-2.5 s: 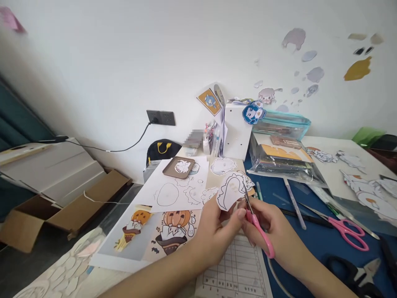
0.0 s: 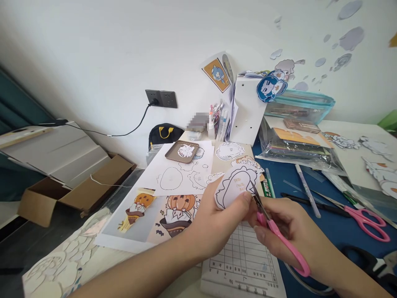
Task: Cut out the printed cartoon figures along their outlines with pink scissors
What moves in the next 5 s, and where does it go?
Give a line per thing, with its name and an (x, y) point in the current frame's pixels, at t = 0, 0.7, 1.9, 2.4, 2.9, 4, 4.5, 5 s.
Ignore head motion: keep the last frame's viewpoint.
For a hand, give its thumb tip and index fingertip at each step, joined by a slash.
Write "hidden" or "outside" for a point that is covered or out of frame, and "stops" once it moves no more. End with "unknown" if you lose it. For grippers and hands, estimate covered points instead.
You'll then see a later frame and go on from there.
right hand: (253, 231)/(274, 236) (262, 234)/(268, 235) (267, 235)/(277, 238) (263, 232)/(266, 236) (265, 236)/(276, 239) (263, 237)/(259, 239) unknown

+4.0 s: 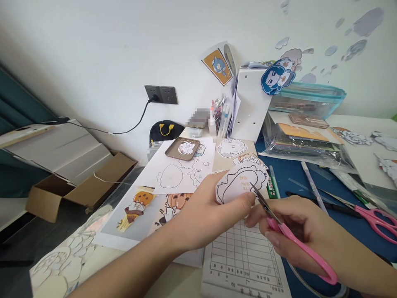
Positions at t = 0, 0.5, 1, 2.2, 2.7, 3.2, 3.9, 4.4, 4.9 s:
small pink-handled scissors: (284, 229) (284, 229) (285, 228) (283, 223) (321, 181) hidden hidden hidden hidden
white paper cutout with wavy black outline: (241, 183) (242, 184) (242, 184) (242, 182) (296, 112) hidden hidden hidden hidden
left hand: (255, 197)/(250, 216) (254, 197)/(251, 218) (253, 198)/(251, 219) (255, 194)/(246, 213) (323, 150)/(290, 143) unknown

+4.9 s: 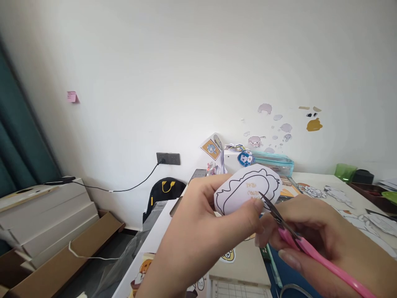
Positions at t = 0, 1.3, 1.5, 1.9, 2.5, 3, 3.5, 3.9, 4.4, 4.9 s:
small pink-handled scissors: (301, 242) (296, 238) (300, 238) (307, 241) (306, 241) (299, 234) (298, 234) (298, 234) (297, 236) (291, 224)
left hand: (258, 204)/(258, 232) (260, 199)/(265, 230) (265, 206)/(272, 234) (267, 209)/(278, 237) (271, 216)/(274, 234) (265, 202)/(264, 231) (263, 203)/(258, 227) (264, 205)/(256, 227) (263, 209)/(253, 226) (255, 201)/(252, 218)
right hand: (277, 246)/(266, 261) (270, 247)/(265, 257) (278, 250)/(267, 257) (294, 264)/(268, 259) (290, 263)/(265, 255) (278, 252)/(278, 251) (263, 241)/(265, 240) (276, 244)/(281, 257) (281, 247)/(290, 260) (271, 231)/(283, 238)

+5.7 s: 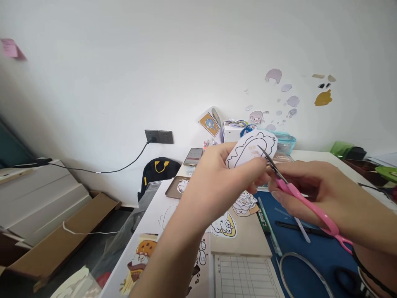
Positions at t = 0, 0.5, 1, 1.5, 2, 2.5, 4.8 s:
small pink-handled scissors: (292, 190) (307, 193) (322, 200) (319, 206) (319, 207) (318, 207) (317, 210)
white paper cutout with wavy black outline: (252, 149) (262, 153) (273, 156) (269, 161) (268, 160) (269, 158) (268, 164)
left hand: (262, 164)/(268, 180) (280, 165)/(286, 187) (294, 174)/(298, 201) (280, 182)/(292, 202) (283, 184)/(293, 199) (284, 180)/(294, 200) (281, 196)/(283, 211)
right hand: (281, 201)/(275, 201) (294, 208)/(287, 209) (299, 221)/(299, 217) (297, 221)/(310, 225) (292, 219)/(300, 227) (299, 218)/(309, 228) (297, 226)/(307, 232)

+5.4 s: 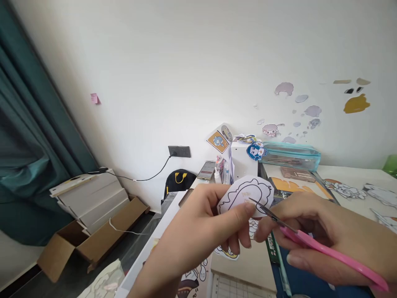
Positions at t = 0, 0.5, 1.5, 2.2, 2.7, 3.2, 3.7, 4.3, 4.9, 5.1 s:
small pink-handled scissors: (302, 238) (302, 241) (323, 235) (304, 199) (246, 208) (243, 211) (325, 198) (342, 201) (320, 273) (321, 272)
white paper cutout with wavy black outline: (246, 195) (248, 200) (232, 193) (232, 159) (231, 175) (229, 164) (259, 177) (259, 175) (260, 183) (266, 186)
left hand: (256, 204)/(250, 234) (256, 211)/(249, 239) (246, 203)/(240, 214) (238, 178)/(247, 193) (237, 178)/(246, 187) (234, 176)/(237, 196) (248, 192)/(249, 222) (250, 192)/(256, 221) (246, 199)/(249, 228) (252, 206)/(251, 235)
right hand: (294, 268)/(263, 253) (293, 267)/(264, 259) (280, 241)/(251, 192) (267, 201)/(284, 205) (257, 211)/(255, 193) (234, 207)/(229, 217) (283, 189)/(297, 189) (289, 197)/(300, 196) outside/(288, 284) outside/(285, 280)

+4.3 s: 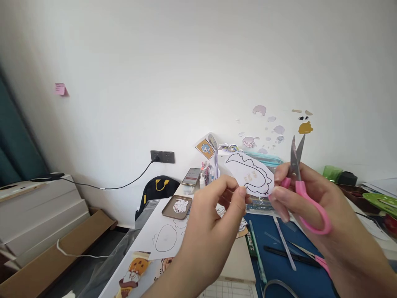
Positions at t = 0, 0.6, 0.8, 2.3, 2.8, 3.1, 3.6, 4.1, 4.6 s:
small pink-handled scissors: (300, 187) (290, 237) (291, 236) (287, 230) (287, 233) (286, 235) (285, 232) (284, 230) (281, 229)
white paper cutout with wavy black outline: (250, 174) (252, 179) (256, 181) (251, 178) (250, 180) (252, 181) (251, 179) stops
left hand: (244, 186)/(249, 208) (243, 190)/(244, 213) (247, 195)/(246, 218) (246, 192)/(245, 215) (250, 196)/(248, 220) (252, 196)/(248, 220) (250, 196)/(247, 219) (249, 195)/(245, 219) (247, 196)/(244, 219)
right hand: (271, 188)/(277, 187) (279, 286)/(271, 252) (279, 283)/(269, 249) (264, 248)/(281, 251) (271, 254)/(295, 243) (271, 263)/(291, 249) (266, 253)/(290, 244) (266, 250)/(289, 244) (263, 247)/(286, 242)

